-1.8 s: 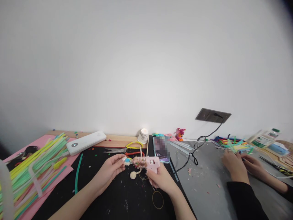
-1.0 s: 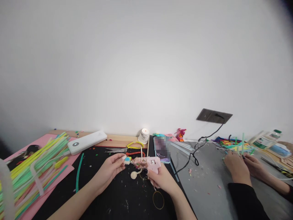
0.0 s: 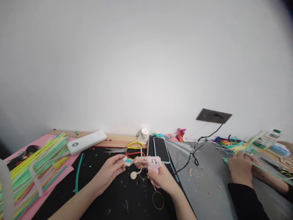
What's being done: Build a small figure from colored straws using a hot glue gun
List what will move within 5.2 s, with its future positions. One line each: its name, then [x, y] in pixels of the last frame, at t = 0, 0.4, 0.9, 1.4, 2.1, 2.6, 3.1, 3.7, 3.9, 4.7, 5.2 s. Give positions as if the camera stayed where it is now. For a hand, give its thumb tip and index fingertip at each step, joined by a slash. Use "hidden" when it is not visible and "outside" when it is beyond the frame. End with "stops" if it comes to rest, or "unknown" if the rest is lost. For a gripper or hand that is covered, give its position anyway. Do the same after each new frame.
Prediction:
pink hot glue gun: [151, 163] [150, 163] [150, 163] [151, 163] [165, 161] [182, 162] [185, 166] stops
small blue and yellow figure: [128, 161] [128, 162] [128, 161] [128, 160] [123, 157] [123, 153] [122, 153] [124, 155] [124, 156] [126, 159] [127, 162]
cream pipe cleaner with coiled end: [135, 175] [135, 175] [135, 175] [135, 175] [135, 175] [135, 175] [135, 175] [134, 174] [134, 171] [135, 158] [132, 160]
left hand: [128, 158]/[129, 158] [129, 159]/[129, 159] [128, 158]/[128, 158] [127, 158]/[127, 158] [124, 153]/[122, 156] [123, 154]/[123, 154] [124, 156]/[123, 154] [128, 158]/[126, 152] [128, 160]/[127, 153] [129, 163]/[128, 158] [130, 165]/[130, 159]
right hand: [147, 172]/[146, 169] [147, 172]/[148, 171] [147, 173]/[148, 172] [149, 172]/[150, 172] [167, 171]/[161, 166] [188, 169]/[183, 160] unknown

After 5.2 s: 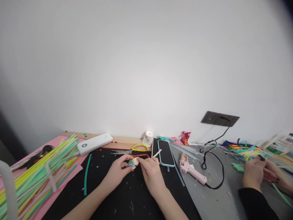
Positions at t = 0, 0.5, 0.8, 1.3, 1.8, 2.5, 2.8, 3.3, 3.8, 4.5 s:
cream pipe cleaner with coiled end: [136, 161] [136, 161] [137, 162] [137, 163] [136, 164] [136, 161] [136, 161] [135, 163] [135, 163] [135, 168]
right hand: [142, 162]/[135, 158] [141, 168]/[136, 159] [139, 165]/[135, 161] [139, 167]/[137, 163] [139, 168]/[136, 164] [140, 165]/[136, 161] [141, 165]/[136, 161] [139, 169]/[134, 161] [141, 164]/[138, 167] [140, 164]/[137, 169]

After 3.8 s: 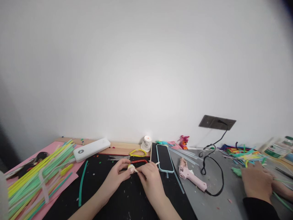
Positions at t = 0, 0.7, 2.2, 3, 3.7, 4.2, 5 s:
small blue and yellow figure: [130, 168] [130, 171] [129, 167] [125, 163] [126, 166] [128, 169] [128, 169]
left hand: [134, 167]/[132, 163] [135, 177]/[133, 167] [135, 170]/[133, 165] [128, 161]/[131, 161] [133, 164]/[130, 166] [134, 167]/[132, 171] [133, 166]/[131, 172]
right hand: [139, 170]/[136, 173] [138, 170]/[134, 176] [142, 169]/[136, 169] [135, 175]/[128, 170] [165, 153]/[161, 151] [181, 155]/[177, 152] [181, 161]/[179, 162]

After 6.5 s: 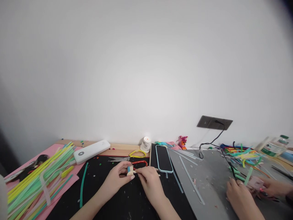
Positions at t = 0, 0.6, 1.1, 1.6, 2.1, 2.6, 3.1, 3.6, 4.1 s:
small blue and yellow figure: [130, 169] [130, 170] [129, 172] [128, 174] [129, 175] [132, 175] stops
left hand: [134, 176]/[132, 166] [134, 178]/[133, 164] [133, 179]/[135, 168] [134, 178]/[133, 174] [134, 181]/[136, 171] [135, 178]/[136, 180] [136, 174]/[134, 183] [136, 175]/[135, 182] [135, 174]/[135, 180]
right hand: [140, 173]/[135, 173] [139, 173]/[133, 174] [140, 173]/[133, 175] [139, 174]/[133, 175] [141, 173]/[135, 172] [140, 171]/[133, 167] [139, 172]/[132, 168] stops

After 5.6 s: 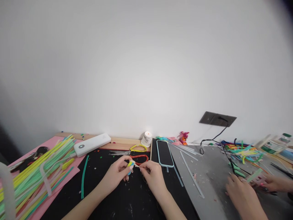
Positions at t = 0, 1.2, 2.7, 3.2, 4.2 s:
small blue and yellow figure: [130, 165] [126, 161] [133, 168] [131, 163] [130, 164]
cream pipe cleaner with coiled end: [136, 165] [133, 162] [147, 169] [142, 169] [143, 174]
left hand: [134, 165]/[133, 162] [128, 160]/[129, 157] [136, 169]/[138, 163] [134, 163]/[135, 160] [133, 163]/[129, 166]
right hand: [142, 168]/[140, 171] [143, 166]/[142, 174] [142, 167]/[139, 163] [141, 165]/[133, 165] [136, 168]/[131, 160]

